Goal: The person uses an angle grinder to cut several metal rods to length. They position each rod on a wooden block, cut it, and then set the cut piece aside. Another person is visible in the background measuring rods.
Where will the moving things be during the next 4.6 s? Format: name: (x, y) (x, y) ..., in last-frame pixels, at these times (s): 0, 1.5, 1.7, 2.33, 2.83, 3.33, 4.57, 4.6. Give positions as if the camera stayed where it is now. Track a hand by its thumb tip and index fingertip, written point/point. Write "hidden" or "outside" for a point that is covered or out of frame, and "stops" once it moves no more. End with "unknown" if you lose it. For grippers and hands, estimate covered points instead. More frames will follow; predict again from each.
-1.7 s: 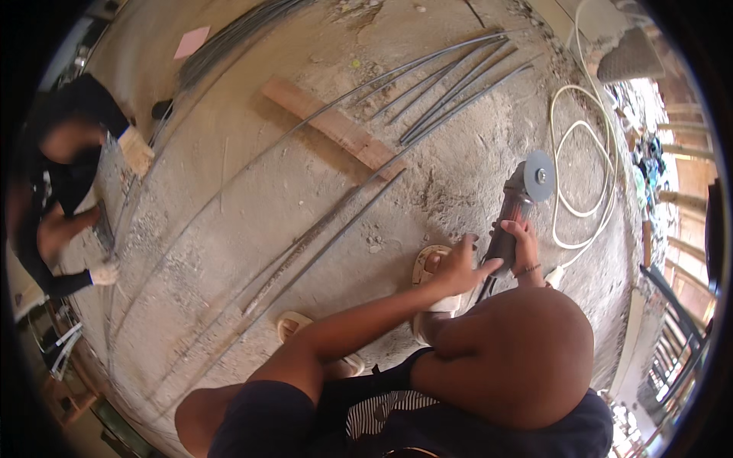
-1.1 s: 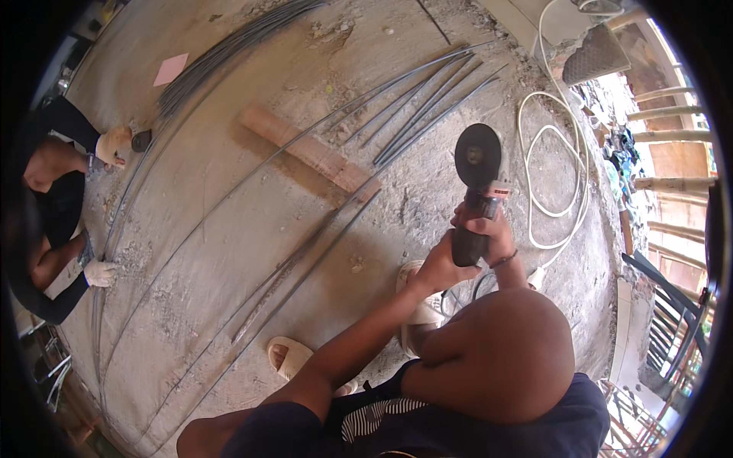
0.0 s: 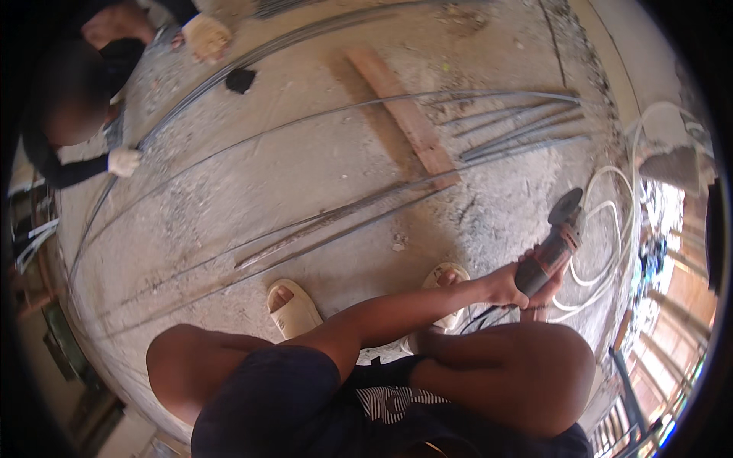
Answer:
angle grinder: (552, 246) (573, 235) (586, 243) (611, 317) (584, 286) (573, 291) (565, 287) (564, 287)
short cut steel rod: (498, 111) (498, 111) (498, 111) (498, 111) (504, 112) (523, 90) (539, 94) (538, 94)
long thin steel rod: (326, 112) (326, 112) (326, 112) (326, 112) (326, 112) (387, 98) (237, 150) (236, 151)
left hand: (524, 305)/(532, 285) (509, 259)/(519, 223) (465, 158)/(453, 140) (519, 114)/(515, 111) (499, 118)/(495, 115) (519, 94)/(511, 91) (530, 94)/(525, 93) (530, 94)/(525, 93)
right hand: (564, 258)/(543, 243) (570, 235)/(557, 224) (584, 245)/(573, 228) (604, 324)/(599, 313) (578, 295)/(573, 283) (566, 300)/(559, 289) (554, 297)/(551, 285) (554, 298)/(551, 286)

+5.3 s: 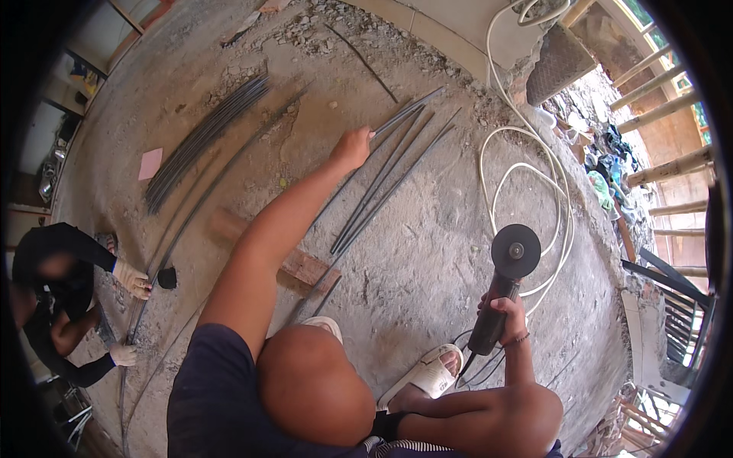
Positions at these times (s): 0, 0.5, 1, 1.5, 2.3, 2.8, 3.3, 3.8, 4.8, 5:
angle grinder: (504, 286) (501, 285) (507, 263) (493, 280) (418, 264) (420, 269) (417, 257) (387, 242) (360, 226) (359, 226)
short cut steel rod: (377, 132) (378, 133) (382, 132) (378, 133) (323, 163) (317, 169) stops
long thin steel rod: (183, 327) (167, 354) (236, 274) (204, 301) (264, 236) (254, 242) (256, 241) (263, 233) (274, 227) (273, 228)
left hand: (370, 133)/(366, 137) (372, 131)/(367, 137) (397, 135)/(391, 138) (399, 145)/(400, 143) (391, 136)/(389, 147) (383, 135)/(383, 141) (385, 134)/(384, 140) (390, 131)/(391, 141) stops
right hand: (495, 305)/(491, 292) (493, 301)/(489, 289) (493, 284)/(493, 279) (488, 299)/(487, 290) (409, 289)/(420, 256) (409, 293)/(422, 263) (407, 281)/(422, 253) (383, 266)/(396, 236) (358, 247)/(374, 225) (356, 249)/(372, 225)

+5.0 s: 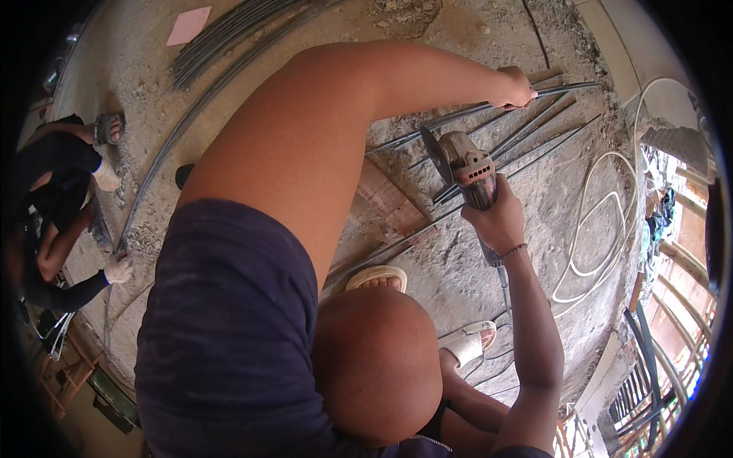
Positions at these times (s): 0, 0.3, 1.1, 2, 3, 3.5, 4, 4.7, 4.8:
angle grinder: (474, 183) (474, 182) (473, 180) (502, 208) (466, 152) (467, 153) (465, 147) stops
short cut steel rod: (472, 110) (472, 109) (471, 107) (480, 85) stops
long thin steel rod: (376, 150) (376, 148) (373, 145) (316, 171) (319, 166) (318, 168) (316, 161) stops
left hand: (535, 95)/(529, 103) (535, 94)/(529, 102) (535, 91)/(529, 100) (487, 62)/(471, 53) (336, 155)/(316, 164) (341, 156)/(328, 156) (337, 149)/(325, 158) (338, 149)/(327, 153) (338, 149)/(327, 152)
right hand: (465, 210)/(486, 187) (464, 210)/(487, 187) (464, 206)/(486, 187) (490, 235)/(504, 215) (456, 178)/(477, 157) (453, 176)/(476, 159) (453, 171)/(476, 151) stops

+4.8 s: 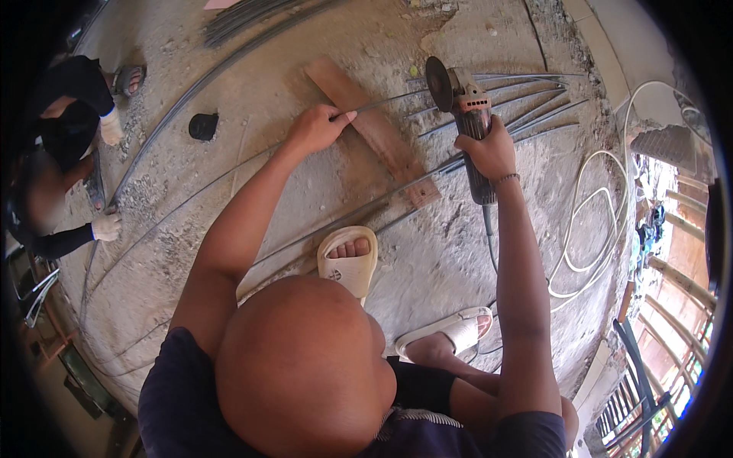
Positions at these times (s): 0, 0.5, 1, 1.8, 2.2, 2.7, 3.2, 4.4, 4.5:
angle grinder: (471, 121) (471, 121) (471, 122) (474, 119) (475, 119) (516, 115) (533, 132) (497, 122) (498, 122)
right hand: (459, 140)/(480, 129) (459, 141)/(481, 130) (460, 142)/(481, 129) (463, 141)/(482, 128) (464, 141)/(485, 127) (512, 142)/(514, 119) (530, 156)/(526, 141) (491, 144)/(496, 126) (485, 143)/(497, 125)

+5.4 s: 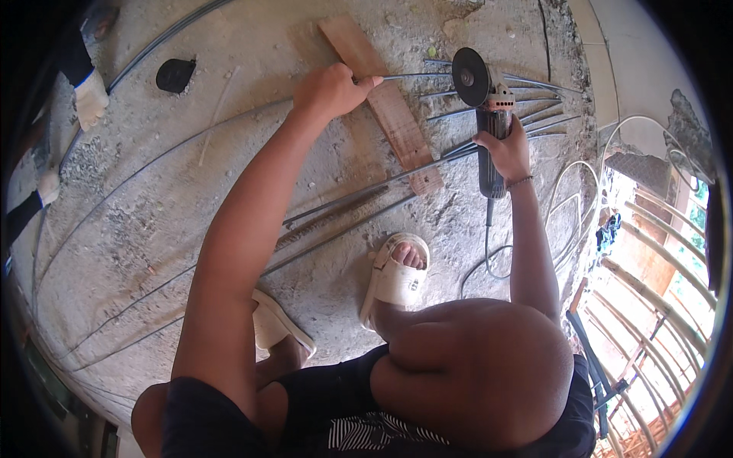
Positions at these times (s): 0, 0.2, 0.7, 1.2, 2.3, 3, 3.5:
angle grinder: (491, 117) (490, 117) (490, 117) (491, 117) (494, 122) (506, 149) (507, 149)
long thin steel rod: (359, 80) (359, 80) (360, 80) (361, 82) (360, 82) (330, 96) (374, 88)
wooden block: (386, 101) (386, 101) (386, 101) (386, 101) (386, 101) (386, 101) (407, 101)
left hand: (380, 83)/(342, 93) (381, 82)/(344, 91) (380, 82)/(343, 94) (382, 81)/(345, 92) (379, 83)/(342, 99) (348, 100)/(323, 102) (388, 89)/(371, 79)
right hand: (476, 135)/(493, 121) (475, 136)/(491, 123) (475, 135)/(490, 122) (476, 135)/(492, 123) (477, 139)/(492, 125) (488, 173)/(497, 152) (489, 168)/(499, 149)

